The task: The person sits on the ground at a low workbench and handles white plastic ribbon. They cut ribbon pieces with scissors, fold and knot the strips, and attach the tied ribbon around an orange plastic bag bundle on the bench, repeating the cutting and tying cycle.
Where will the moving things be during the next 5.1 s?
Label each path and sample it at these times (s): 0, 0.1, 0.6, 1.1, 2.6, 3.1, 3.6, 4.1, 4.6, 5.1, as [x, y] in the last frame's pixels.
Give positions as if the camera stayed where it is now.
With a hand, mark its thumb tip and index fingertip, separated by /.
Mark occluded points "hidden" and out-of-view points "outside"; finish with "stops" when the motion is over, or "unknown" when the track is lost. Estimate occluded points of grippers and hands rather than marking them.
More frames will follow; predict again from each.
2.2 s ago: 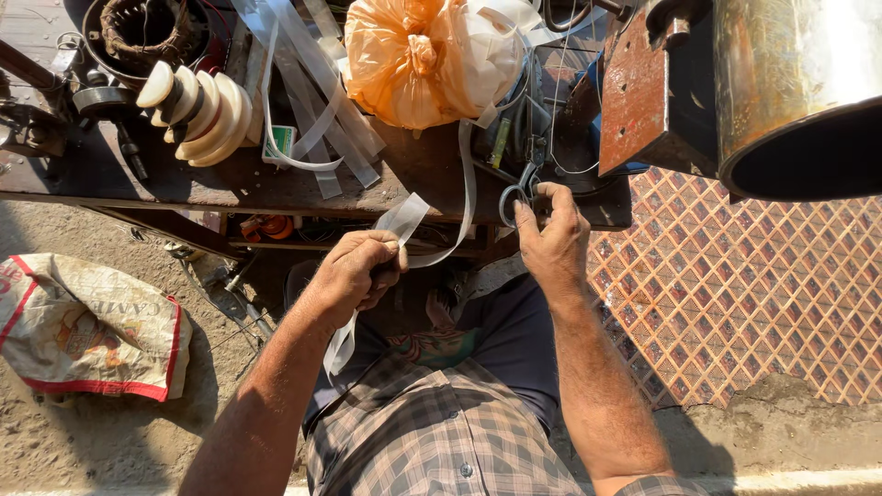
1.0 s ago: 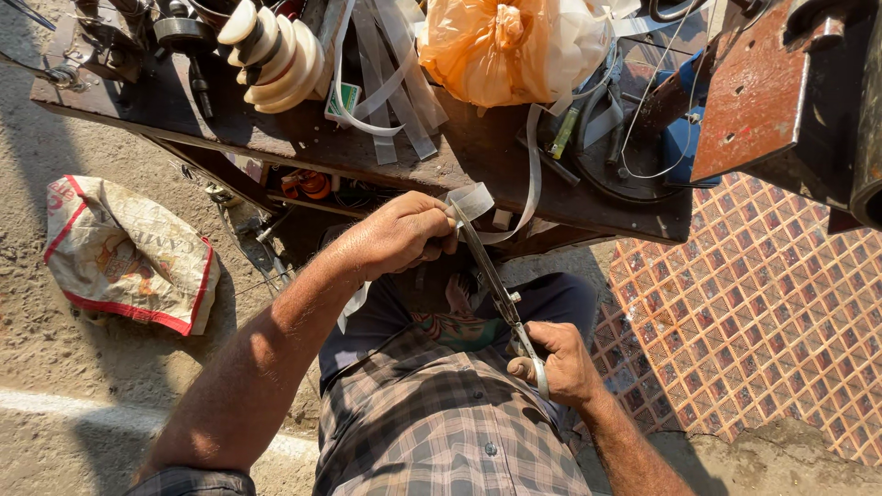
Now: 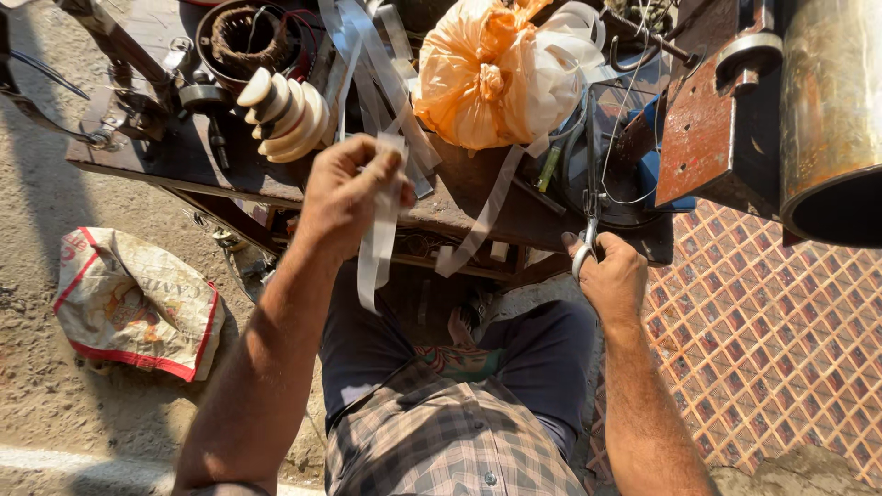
large metal scissors: [593, 204] [584, 195] [578, 185] [575, 187] hidden [578, 194] stops
long white plastic ribbon: [489, 214] [489, 214] [489, 214] [489, 214] [489, 214] [489, 214] [489, 214] [509, 190] [509, 203] [504, 183]
short white plastic strip: [375, 227] [364, 179] outside [292, 117] [473, 270] [457, 255] [476, 246] [499, 298] [483, 247] [449, 265]
short white plastic strip: [389, 207] [394, 165] [379, 62] [383, 67] hidden hidden hidden hidden hidden hidden
left hand: [394, 152]/[401, 165] [371, 60]/[382, 77] outside outside [470, 249]/[477, 254] [441, 169]/[449, 175] [442, 219]/[424, 177] [481, 295]/[503, 312] [476, 274]/[486, 266] [488, 285]/[474, 246]
right hand: [564, 237]/[583, 256] [558, 225]/[586, 247] [554, 227]/[581, 222] [551, 237]/[564, 212] [542, 209]/[536, 184] [455, 341]/[446, 328] [482, 316]/[469, 319] [490, 281]/[485, 279] [500, 328]/[499, 304] [497, 338]/[494, 335]

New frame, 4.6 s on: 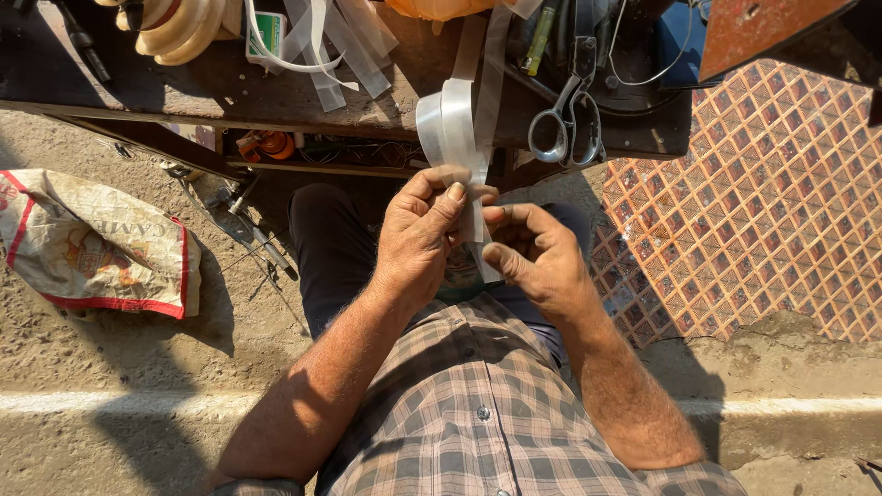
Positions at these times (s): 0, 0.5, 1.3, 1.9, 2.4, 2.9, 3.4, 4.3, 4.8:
long white plastic ribbon: [491, 90] [482, 63] [485, 71] [458, 78] [471, 115] [470, 120] [460, 112] [437, 24] [430, 8]
short white plastic strip: [462, 152] [422, 178] [429, 175] [379, 140] [428, 118] [421, 119] [401, 132] [445, 215] [446, 209]
left hand: [456, 187]/[467, 175] [470, 199]/[451, 151] [482, 204]/[464, 161] [471, 177]/[471, 144] [464, 200]/[471, 136] [466, 203]/[467, 138] [467, 183]/[472, 143] [437, 141]/[459, 156] [430, 110]/[456, 130]
right hand: [488, 248]/[486, 219] [485, 258]/[483, 255] [473, 253]/[473, 260] [467, 256]/[461, 272] [456, 268]/[451, 277] [452, 257]/[456, 274] [451, 259]/[450, 267] [453, 286]/[463, 298] [454, 287]/[455, 293]

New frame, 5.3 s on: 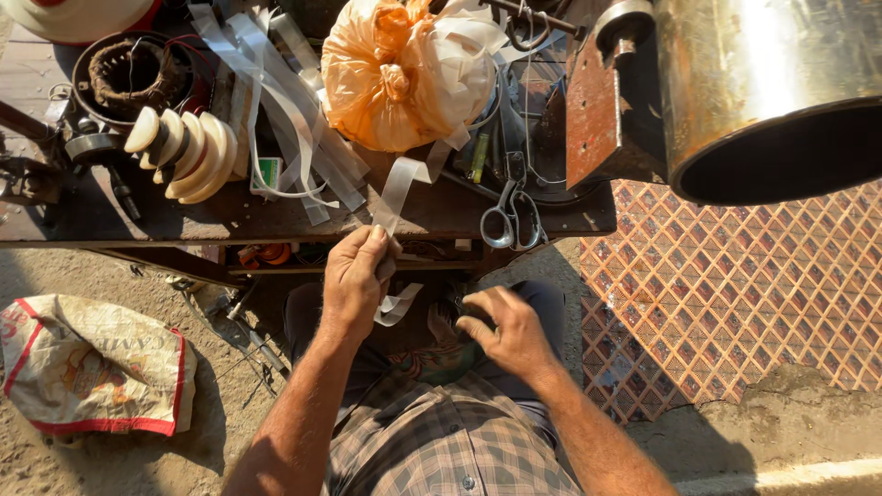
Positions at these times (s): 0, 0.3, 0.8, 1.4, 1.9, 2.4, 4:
large metal scissors: [515, 171] [520, 175] [521, 244] [459, 328] [456, 326] [459, 317] [515, 165]
long white plastic ribbon: [405, 174] [420, 178] [416, 188] [419, 195] [418, 198] [442, 204] [442, 204]
short white plastic strip: [393, 296] [366, 336] [366, 333] [349, 360] [345, 359] [349, 355] [184, 97]
left hand: [377, 230]/[393, 254] [368, 247]/[386, 258] [368, 252]/[385, 260] [385, 266]/[404, 274] [386, 268]/[402, 278] [378, 264]/[391, 270] outside
right hand: [464, 322]/[471, 305] [505, 230]/[520, 210] [512, 286]/[516, 299] [478, 393]/[481, 379] [465, 387]/[481, 371] [462, 372]/[489, 368] [515, 217]/[525, 191]

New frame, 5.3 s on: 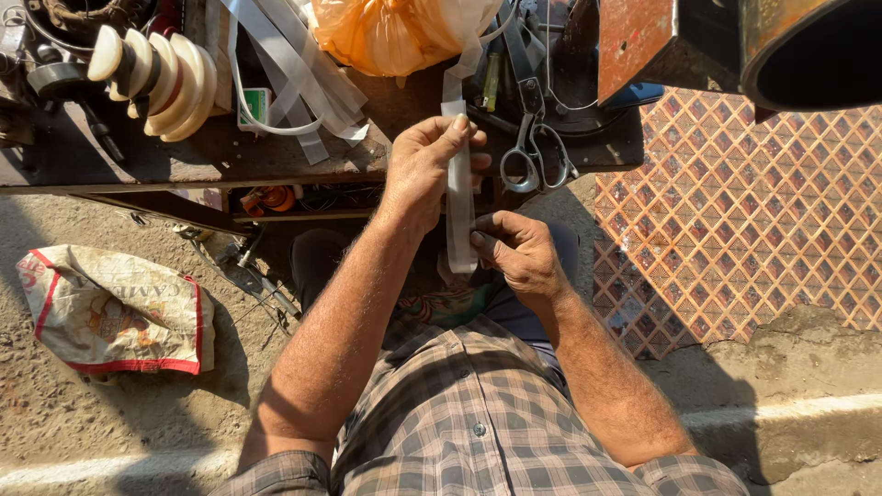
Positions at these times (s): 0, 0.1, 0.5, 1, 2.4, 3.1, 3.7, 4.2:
long white plastic ribbon: [466, 66] [466, 66] [471, 199] [478, 197] [452, 138] [446, 138] [452, 134] [458, 121]
short white plastic strip: [459, 193] [456, 188] [470, 234] [477, 226] [470, 222] [471, 238] [475, 236] [475, 252]
left hand: [461, 119]/[471, 132] [459, 100]/[470, 114] [472, 72]/[483, 83] [474, 72]/[488, 81] [468, 169]/[490, 173] [456, 169]/[481, 177] [463, 172]/[486, 181] [462, 184]/[485, 197]
right hand: [476, 238]/[470, 233] [470, 248]/[467, 246] [484, 273]/[484, 278] [480, 267]/[470, 262] [479, 265]/[474, 266] [477, 292]/[472, 275] [482, 286]/[481, 273] [479, 285]/[479, 298]

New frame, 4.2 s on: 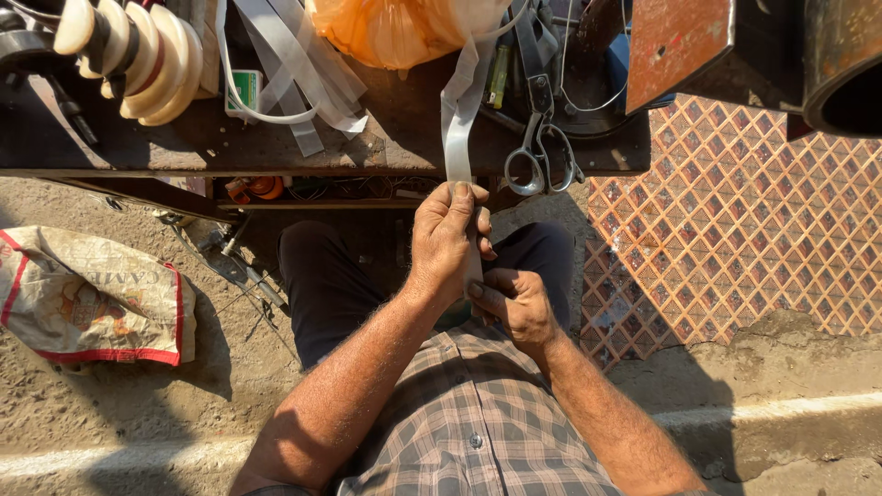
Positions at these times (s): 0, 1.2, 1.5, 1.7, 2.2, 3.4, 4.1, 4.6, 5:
large metal scissors: [540, 99] [540, 99] [540, 99] [540, 99] [540, 99] [466, 229] [461, 212] [521, 101] [503, 116]
orange plastic bag of white ribbon: [402, 25] [406, 0] outside outside outside [398, 19] [398, 19] outside outside
long white plastic ribbon: [462, 117] [438, 115] [428, 108] [419, 112] [386, 105] [365, 124] hidden hidden hidden
short white plastic strip: [471, 255] [445, 249] [437, 244] [431, 242] [390, 238] [330, 251] [331, 244] [200, 21] outside
left hand: [462, 184]/[485, 199] [437, 125]/[458, 147] [429, 123]/[447, 144] [421, 124]/[439, 145] [379, 119]/[398, 142] [356, 136]/[372, 151] [361, 130]/[377, 146] outside outside
right hand: [474, 289]/[473, 302] [452, 328]/[451, 332] [447, 326]/[449, 329] [442, 328]/[445, 331] [516, 217]/[523, 209] [489, 280]/[497, 274] [466, 256]/[479, 255] [512, 147]/[518, 170] [498, 172]/[512, 179]

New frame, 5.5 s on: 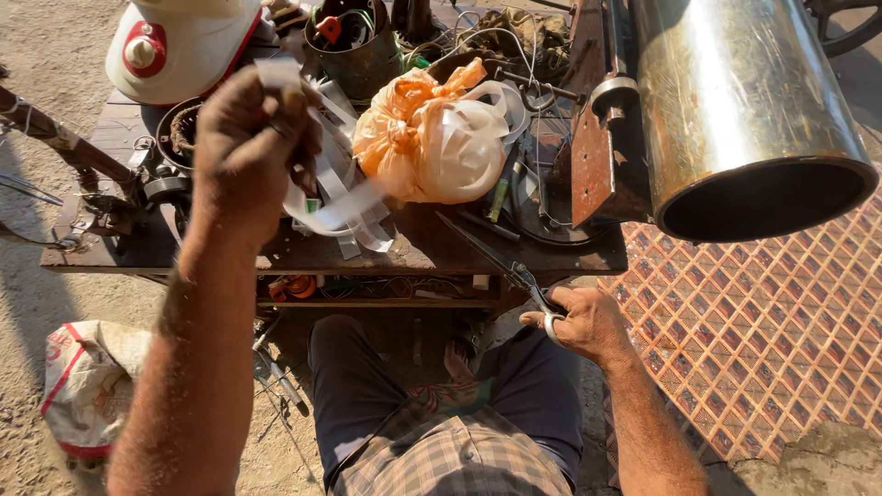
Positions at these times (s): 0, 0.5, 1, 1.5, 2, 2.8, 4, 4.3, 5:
large metal scissors: [521, 274] [497, 232] [481, 232] stops
orange plastic bag of white ribbon: [430, 141] [430, 141] [434, 134] [420, 150] [448, 140] [435, 136] [447, 128] [424, 149] [426, 137]
long white plastic ribbon: hidden hidden hidden hidden hidden hidden [540, 209] [419, 270] [423, 240]
short white plastic strip: [331, 207] [409, 173] [450, 194] [409, 210] [416, 202] [437, 211] [419, 128] [401, 122] hidden
left hand: [298, 97]/[308, 109] [431, 188]/[421, 165] [458, 192]/[445, 147] [425, 230]/[401, 193] [443, 216]/[412, 176] [458, 223]/[441, 201] [450, 149]/[426, 143] [432, 154]/[414, 137] [466, 148]/[424, 121]
right hand: [523, 322]/[552, 309] [534, 265]/[528, 250] [491, 189]/[494, 157] [472, 178]/[496, 134] [533, 179]/[529, 163] [474, 161]/[476, 152] [592, 315]/[601, 286] [525, 278]/[527, 257] [419, 275]/[436, 238]

